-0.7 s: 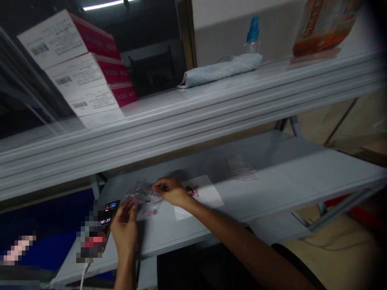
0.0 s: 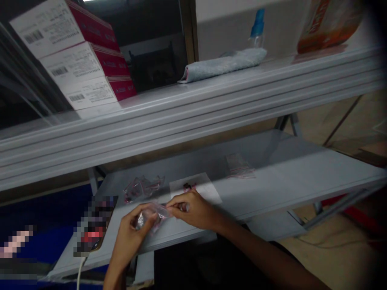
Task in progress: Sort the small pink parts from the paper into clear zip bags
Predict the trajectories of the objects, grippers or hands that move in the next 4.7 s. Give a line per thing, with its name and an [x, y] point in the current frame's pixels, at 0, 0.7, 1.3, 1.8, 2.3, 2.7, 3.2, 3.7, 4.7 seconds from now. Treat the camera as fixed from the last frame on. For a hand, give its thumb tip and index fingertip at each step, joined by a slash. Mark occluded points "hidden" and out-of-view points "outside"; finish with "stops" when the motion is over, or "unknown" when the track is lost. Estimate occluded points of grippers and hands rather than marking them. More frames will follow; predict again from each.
clear zip bag: [154, 216] [194, 229] [200, 228] [190, 206] [176, 187] [177, 182] [179, 179] [180, 178] [209, 155]
left hand: [156, 215]/[157, 208] [185, 230]/[186, 230] [198, 236]/[198, 251] [189, 216]/[179, 200] [172, 195]/[161, 188] [172, 188]/[166, 182] [168, 182]/[165, 176] [183, 198]/[178, 187] [195, 177]/[203, 174]
right hand: [169, 212]/[165, 212] [199, 244]/[204, 250] [211, 224]/[213, 234] [207, 204]/[198, 207] [188, 186]/[188, 180] [188, 185]/[184, 176] [189, 179]/[190, 175] [191, 179]/[192, 174] [220, 159]/[218, 154]

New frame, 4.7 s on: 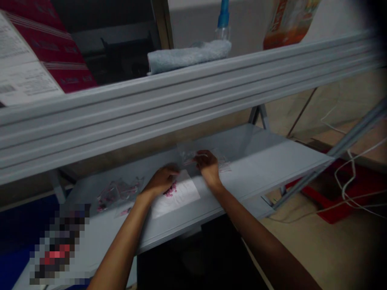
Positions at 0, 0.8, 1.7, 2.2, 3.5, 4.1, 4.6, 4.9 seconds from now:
clear zip bag: [187, 153] [206, 158] hidden hidden hidden hidden hidden hidden
clear zip bag: [125, 211] [125, 211] [121, 211] [158, 220] [167, 235] [172, 216] [162, 193] [155, 187]
left hand: [174, 177]/[182, 173] [177, 175]/[184, 174] [128, 219]/[129, 214] [147, 222]/[152, 213] [161, 239]/[163, 248] [162, 223]/[161, 204] [152, 201]/[142, 191] [147, 193]/[141, 184]
right hand: [197, 156]/[196, 151] [200, 173]/[197, 167] [203, 176]/[197, 175] [169, 214]/[167, 212] [177, 229]/[176, 228] [177, 208]/[171, 209] [173, 190]/[175, 183] [164, 186]/[163, 180]

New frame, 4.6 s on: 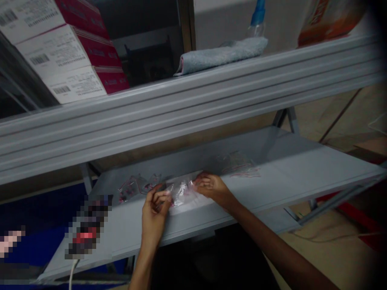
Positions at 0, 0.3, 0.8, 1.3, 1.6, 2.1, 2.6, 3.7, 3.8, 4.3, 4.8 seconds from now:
clear zip bag: [182, 190] [174, 183] [174, 182] [175, 180] [175, 179] [175, 179] [178, 178] [177, 177] [178, 173] [227, 161] hidden
clear zip bag: [154, 181] [154, 181] [154, 181] [154, 181] [154, 181] [154, 181] [154, 181] [154, 181] [154, 181] [153, 185] [178, 208]
left hand: [172, 197]/[162, 186] [167, 189]/[160, 179] [167, 186]/[162, 175] [164, 179]/[163, 170] [165, 178]/[163, 171] [177, 190]/[175, 188] [182, 190]/[180, 187] [179, 190]/[181, 188] [174, 190]/[176, 186] [157, 195]/[158, 188] [178, 214]/[166, 200]
right hand: [193, 188]/[194, 182] [182, 184]/[181, 178] [184, 182]/[183, 178] [184, 184]/[184, 181] [184, 184]/[186, 182] [184, 183]/[187, 181] [185, 182]/[188, 180] [184, 182]/[188, 180] [186, 178]/[190, 177] [239, 166]/[244, 150] [186, 226]/[185, 222]

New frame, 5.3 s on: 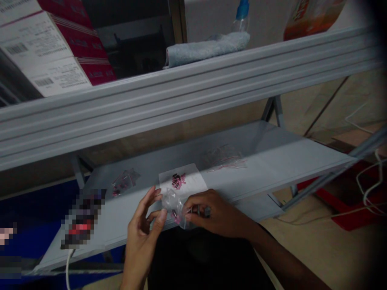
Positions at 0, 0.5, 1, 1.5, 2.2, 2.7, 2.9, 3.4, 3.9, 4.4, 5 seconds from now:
clear zip bag: [176, 208] [174, 216] [181, 228] [180, 220] [168, 182] [167, 174] [169, 174] [169, 168] [169, 167] [180, 155] [203, 158]
clear zip bag: hidden hidden hidden hidden hidden hidden hidden [132, 176] [132, 176] [140, 186] [152, 203]
left hand: [166, 213]/[158, 192] [164, 208]/[160, 203] [183, 230]/[190, 242] [175, 220]/[176, 232] [163, 190]/[155, 183] [161, 176]/[154, 171] [161, 174]/[153, 169] [169, 186]/[167, 179] [170, 188]/[167, 178] unknown
right hand: [187, 219]/[183, 220] [182, 218]/[187, 224] [178, 221]/[186, 239] [190, 212]/[191, 208] [175, 181]/[174, 169] [176, 172]/[177, 169] [176, 173]/[179, 169] [178, 171]/[180, 168] [177, 173]/[179, 172] [186, 158]/[188, 158] [185, 190]/[181, 183]

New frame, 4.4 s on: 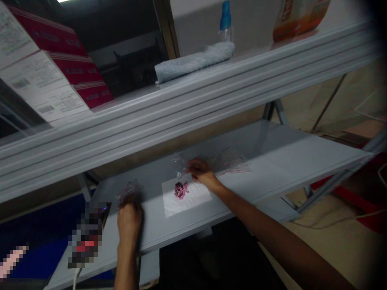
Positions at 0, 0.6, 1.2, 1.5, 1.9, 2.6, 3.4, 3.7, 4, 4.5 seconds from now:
clear zip bag: [180, 164] [203, 167] hidden hidden hidden hidden hidden hidden hidden hidden
clear zip bag: [141, 200] [153, 219] [175, 250] [181, 244] [186, 250] [184, 240] [175, 232] [166, 211] [160, 195] [168, 185]
right hand: [187, 167]/[189, 166] [186, 202]/[182, 195] [187, 245]/[186, 251] [185, 238]/[188, 244] [185, 244]/[193, 258] [184, 245]/[192, 250] [196, 218]/[193, 225] [185, 207]/[183, 209] [176, 191]/[176, 183] [180, 186]/[178, 178]

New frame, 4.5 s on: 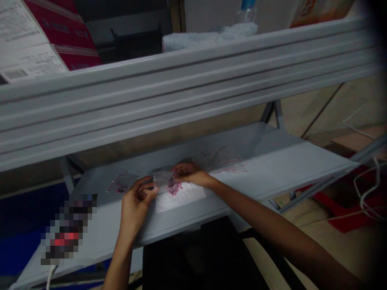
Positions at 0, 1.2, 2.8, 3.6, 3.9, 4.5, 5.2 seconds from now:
clear zip bag: [163, 180] [168, 173] [203, 166] [203, 166] hidden hidden hidden
clear zip bag: hidden hidden [174, 227] [177, 230] [190, 225] [166, 203] [163, 177]
left hand: [158, 189]/[152, 179] [162, 186]/[159, 182] [145, 220]/[146, 222] [172, 233]/[172, 248] [160, 218]/[160, 203] [161, 212]/[157, 207] [159, 182]/[152, 175]
right hand: [174, 182]/[172, 174] [177, 175]/[178, 172] [170, 228]/[176, 233] [192, 228]/[196, 231] [190, 211]/[191, 213] [180, 216]/[182, 211] [174, 175]/[170, 171]

